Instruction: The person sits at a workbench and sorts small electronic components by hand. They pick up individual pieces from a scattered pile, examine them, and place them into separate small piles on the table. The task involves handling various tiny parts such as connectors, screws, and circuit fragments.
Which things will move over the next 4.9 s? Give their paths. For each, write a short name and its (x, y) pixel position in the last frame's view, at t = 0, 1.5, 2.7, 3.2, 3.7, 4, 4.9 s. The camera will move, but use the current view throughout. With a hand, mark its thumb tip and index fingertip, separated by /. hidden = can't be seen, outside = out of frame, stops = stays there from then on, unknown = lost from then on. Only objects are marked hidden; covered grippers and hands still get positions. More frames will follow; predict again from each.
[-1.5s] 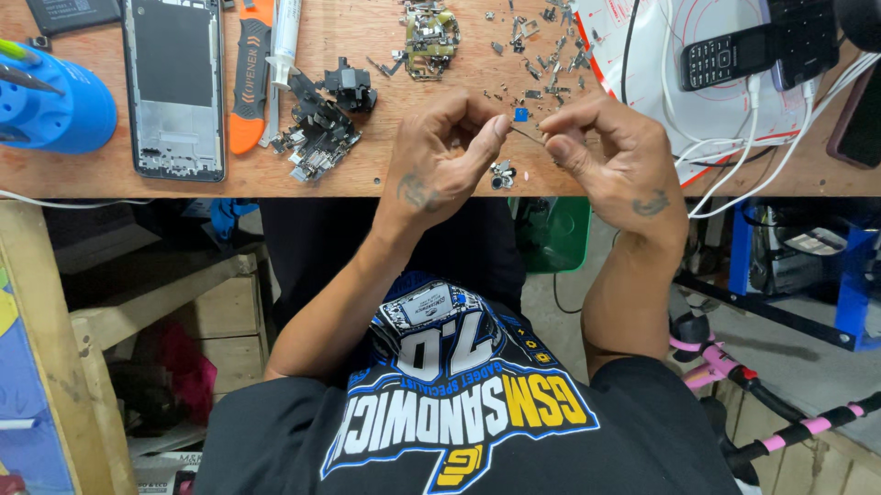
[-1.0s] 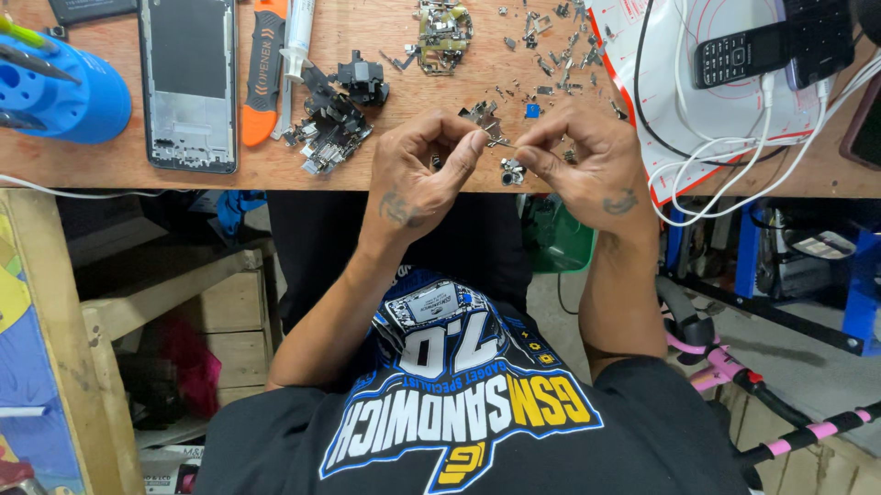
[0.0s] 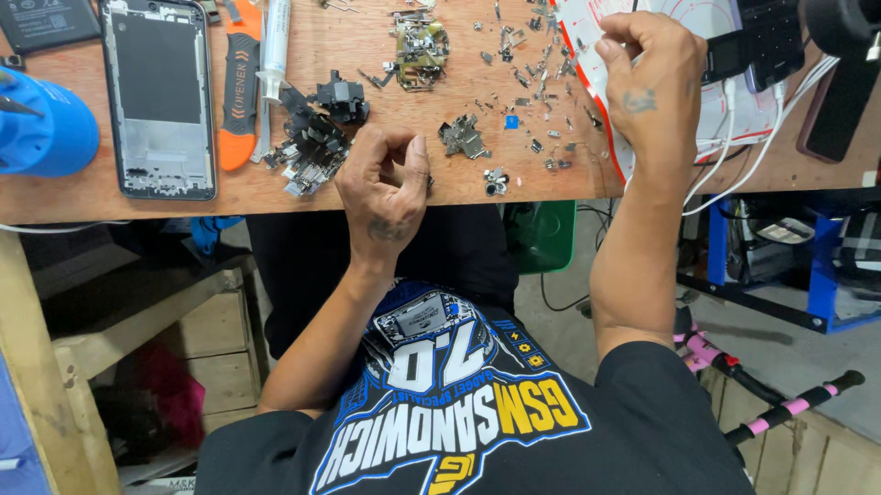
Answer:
tiny silver metal piece: hidden (556, 136) (540, 160) (529, 160) (521, 157) (521, 136) (516, 169)
left hand: (419, 137)/(415, 145) (548, 149)/(545, 128) (533, 165)/(524, 165) (521, 169)/(516, 163) (511, 166)/(507, 159) (476, 142)/(480, 136) (431, 141)/(428, 138)
right hand: (603, 49)/(606, 25) (559, 120)/(562, 131) (555, 155)/(545, 156) (535, 163)/(535, 153) (528, 164)/(528, 149) (524, 141)/(531, 131) (525, 168)/(520, 157)

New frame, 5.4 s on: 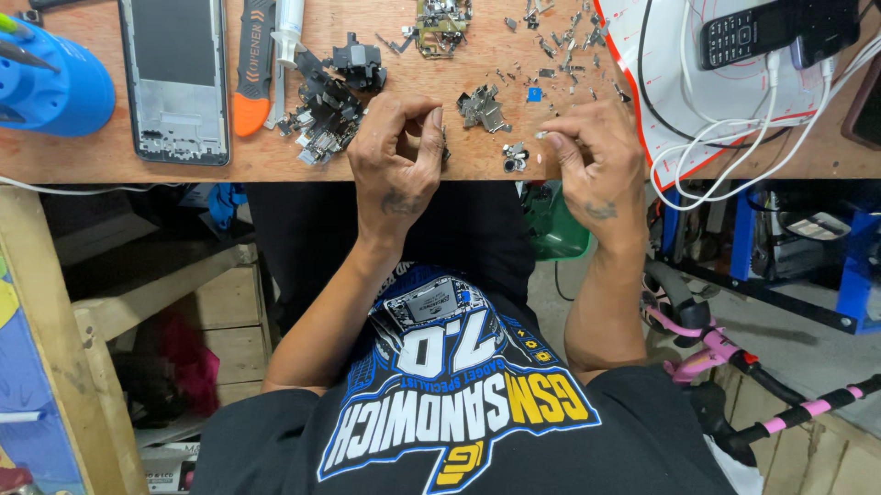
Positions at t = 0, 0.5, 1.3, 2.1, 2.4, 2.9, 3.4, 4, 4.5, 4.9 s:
right hand: (548, 138)/(551, 126) (588, 68)/(601, 58) (549, 39)/(552, 35) (524, 22)/(524, 19) (507, 9)/(508, 2) (546, 16)/(545, 5) (586, 31)/(575, 14) (609, 135)/(610, 122) (604, 146)/(603, 131) (585, 148)/(599, 139)

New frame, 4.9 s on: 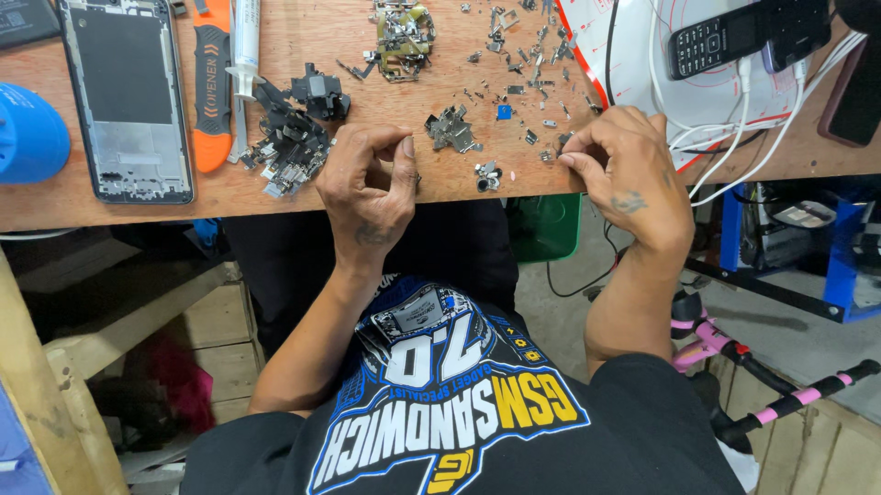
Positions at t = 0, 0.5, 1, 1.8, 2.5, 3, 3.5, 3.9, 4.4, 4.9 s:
left hand: (407, 138)/(403, 136) (408, 140)/(403, 134) (407, 138)/(403, 133) (407, 137)/(402, 131) (402, 135)/(397, 132) (402, 137)/(395, 137) (402, 138)/(397, 136) (405, 140)/(400, 140) (402, 151)/(399, 148) (386, 164)/(380, 163)
right hand: (562, 159)/(575, 150) (550, 167)/(555, 150) (554, 131)/(557, 118) (520, 125)/(522, 111) unknown

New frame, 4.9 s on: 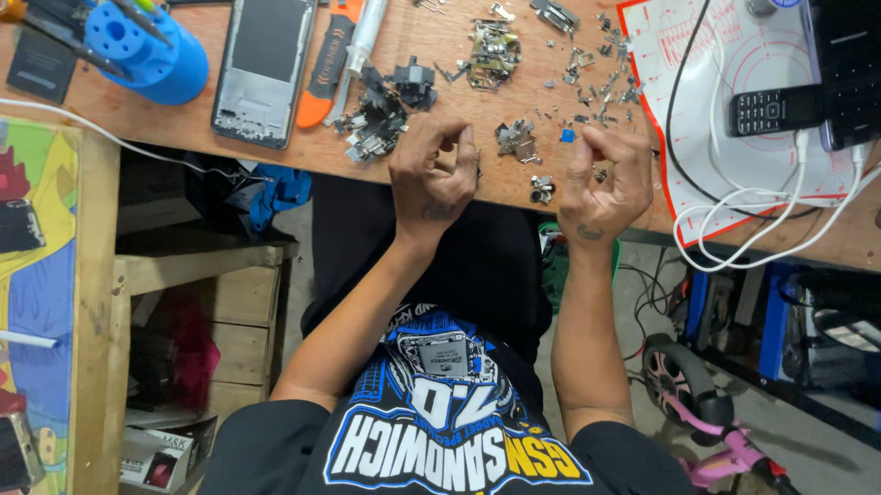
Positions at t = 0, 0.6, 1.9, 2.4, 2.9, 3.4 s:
left hand: (467, 131)/(463, 127) (471, 142)/(466, 140) (488, 124)/(482, 119) (496, 117)/(481, 92) (495, 112)/(488, 99) (493, 111)/(488, 98)
right hand: (585, 138)/(590, 132) (585, 139)/(591, 133) (546, 125)/(552, 118) (501, 92)/(502, 83) (515, 101)/(516, 92) (514, 94)/(512, 86)

